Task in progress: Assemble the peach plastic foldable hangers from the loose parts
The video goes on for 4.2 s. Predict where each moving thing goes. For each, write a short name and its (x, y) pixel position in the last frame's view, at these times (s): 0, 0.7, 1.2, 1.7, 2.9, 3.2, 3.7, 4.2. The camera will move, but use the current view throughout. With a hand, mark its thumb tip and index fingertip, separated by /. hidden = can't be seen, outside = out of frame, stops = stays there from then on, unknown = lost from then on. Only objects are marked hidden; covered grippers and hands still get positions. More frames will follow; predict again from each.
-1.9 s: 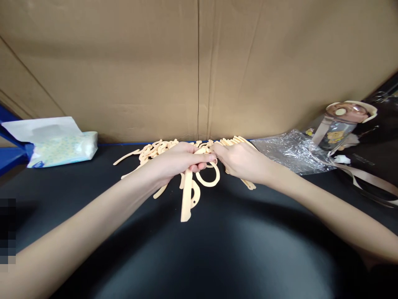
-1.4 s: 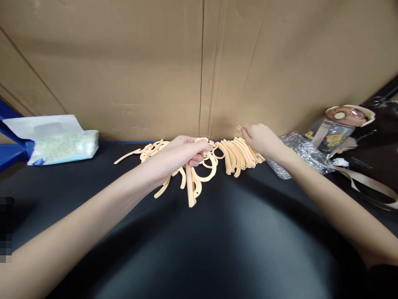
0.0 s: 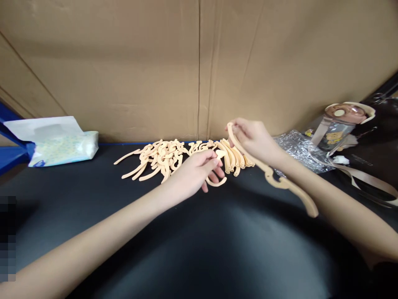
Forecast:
peach plastic hanger hook: (215, 179) (210, 163) (194, 179) (193, 177) hidden hidden hidden hidden
peach grooved outer hanger arm: (245, 153) (232, 116) (216, 140) (219, 148) hidden hidden hidden hidden
flat peach hanger arm with C-shaped end: (291, 187) (200, 161) (206, 158) (206, 158) (169, 149) hidden hidden hidden
left hand: (219, 156)/(220, 165) (216, 142)/(216, 155) (215, 146)/(217, 155) (214, 156)/(206, 161) (178, 152)/(174, 147) (188, 196)/(193, 192) (205, 206)/(203, 186) (213, 234)/(209, 196)
right hand: (231, 130)/(227, 138) (248, 114)/(248, 110) (224, 144)/(221, 147) (222, 154)/(218, 156) (242, 132)/(242, 135) (225, 175)/(222, 179) (226, 215)/(216, 200) (222, 226)/(212, 195)

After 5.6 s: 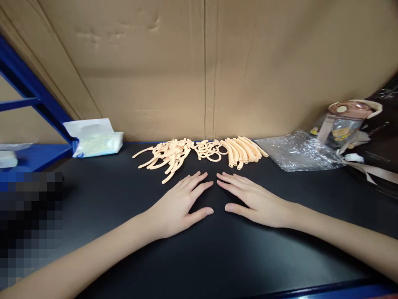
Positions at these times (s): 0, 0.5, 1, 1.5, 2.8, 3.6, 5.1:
flat peach hanger arm with C-shaped end: hidden hidden hidden hidden (175, 168) (206, 194) (207, 199)
left hand: (211, 211)/(212, 185) (207, 203)/(210, 185) (177, 172)/(172, 172) (174, 168)/(168, 172) (169, 160)/(166, 164) (196, 190)/(192, 198) (202, 170)/(201, 161)

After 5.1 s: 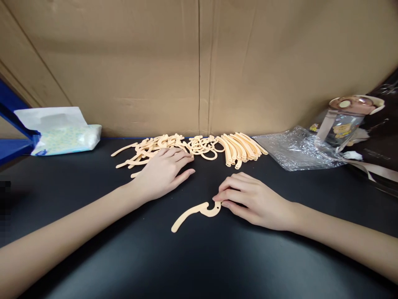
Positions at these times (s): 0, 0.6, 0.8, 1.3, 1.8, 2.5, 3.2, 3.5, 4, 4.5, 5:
flat peach hanger arm with C-shaped end: hidden hidden hidden hidden (176, 154) (199, 191) (203, 207) (202, 202) (197, 203) stops
left hand: (195, 170)/(194, 160) (181, 163)/(178, 160) (180, 163)/(174, 160) (177, 162)/(174, 166) (172, 160)/(170, 167) (175, 193)/(167, 211) (181, 197)/(170, 214) (153, 181)/(140, 185) (154, 166)/(150, 169) (165, 181)/(157, 169) (198, 178)/(199, 159)
right hand: (224, 203)/(215, 202) (224, 204)/(215, 203) (224, 204)/(215, 203) (225, 205)/(215, 203) (225, 205)/(215, 204) (227, 206)/(215, 183) (225, 199)/(219, 195) (224, 198)/(223, 196) (224, 201)/(218, 200) (224, 199)/(212, 192) (217, 166)/(214, 164)

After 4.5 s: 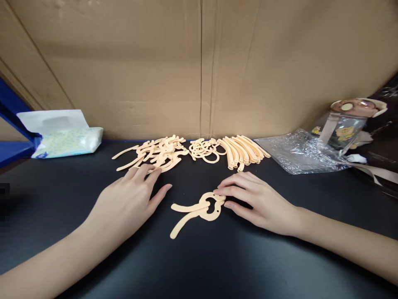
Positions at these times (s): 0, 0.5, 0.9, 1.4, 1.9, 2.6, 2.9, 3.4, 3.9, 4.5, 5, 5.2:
peach plastic hanger hook: hidden hidden hidden hidden hidden (213, 176) (209, 191) (208, 205) (207, 204) (210, 203) stops
left hand: (166, 184)/(159, 172) (200, 182)/(201, 162) (193, 174)/(185, 164) (192, 184)/(197, 181) (192, 210)/(208, 205) (194, 221)/(209, 215) (194, 214)/(207, 199) (191, 201)/(200, 191) (192, 200)/(197, 198) (193, 204)/(197, 200) stops
right hand: (227, 204)/(215, 196) (220, 170)/(216, 167) (210, 150)/(213, 150) (211, 149)/(213, 151) (210, 148)/(211, 149) (222, 187)/(222, 188) (222, 199)/(218, 197) (221, 205)/(216, 205) (220, 206)/(213, 202) (242, 152)/(242, 140) (238, 155)/(241, 149) (238, 154)/(243, 148)

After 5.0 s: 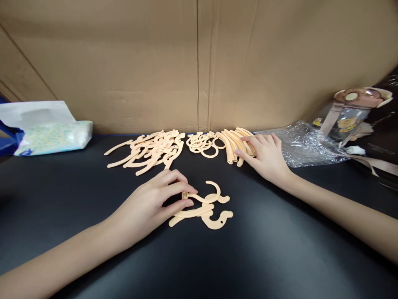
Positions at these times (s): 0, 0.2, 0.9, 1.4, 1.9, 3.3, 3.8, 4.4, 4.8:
peach grooved outer hanger arm: (245, 145) (246, 146) (233, 141) (222, 161) (202, 192) (195, 186) (199, 192) (195, 193) (190, 179)
peach grooved outer hanger arm: hidden hidden hidden hidden hidden (244, 142) (222, 143) (209, 170) (210, 170)
left hand: (192, 201)/(196, 198) (192, 201)/(196, 198) (192, 201)/(197, 197) (184, 186)/(182, 156) (192, 199)/(193, 195) (189, 198)/(194, 189) (186, 200)/(200, 192) (189, 197)/(185, 194) (186, 185)/(180, 183)
right hand: (238, 149)/(241, 142) (238, 148)/(242, 141) (249, 142)/(245, 144) (250, 157)/(245, 158) (225, 199)/(229, 199) (252, 146)/(248, 141) (241, 159)/(236, 152) (224, 180)/(222, 175) (229, 204)/(224, 184)

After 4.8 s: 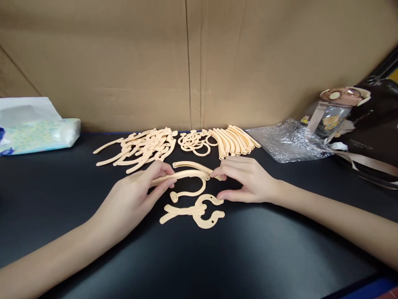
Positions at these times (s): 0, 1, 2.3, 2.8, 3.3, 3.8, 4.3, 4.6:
peach plastic hanger hook: (195, 193) (195, 193) (195, 193) (195, 193) (195, 193) (199, 192) (202, 199) (201, 200)
peach grooved outer hanger arm: (180, 175) (188, 192) (183, 190) (192, 205) (188, 204) (180, 200) (181, 199) (181, 196)
left hand: (176, 181)/(171, 180) (183, 200)/(177, 193) (177, 202)/(174, 203) (185, 212)/(179, 208) (179, 210)/(173, 216) (176, 206)/(186, 201) (181, 206)/(186, 206) (181, 206)/(180, 207)
right hand: (217, 199)/(214, 180) (209, 192)/(215, 188) (209, 197)/(197, 175) (208, 208)/(199, 200) (208, 200)/(202, 188) (210, 193)/(204, 194) (208, 195)/(209, 195) (208, 195)/(209, 196)

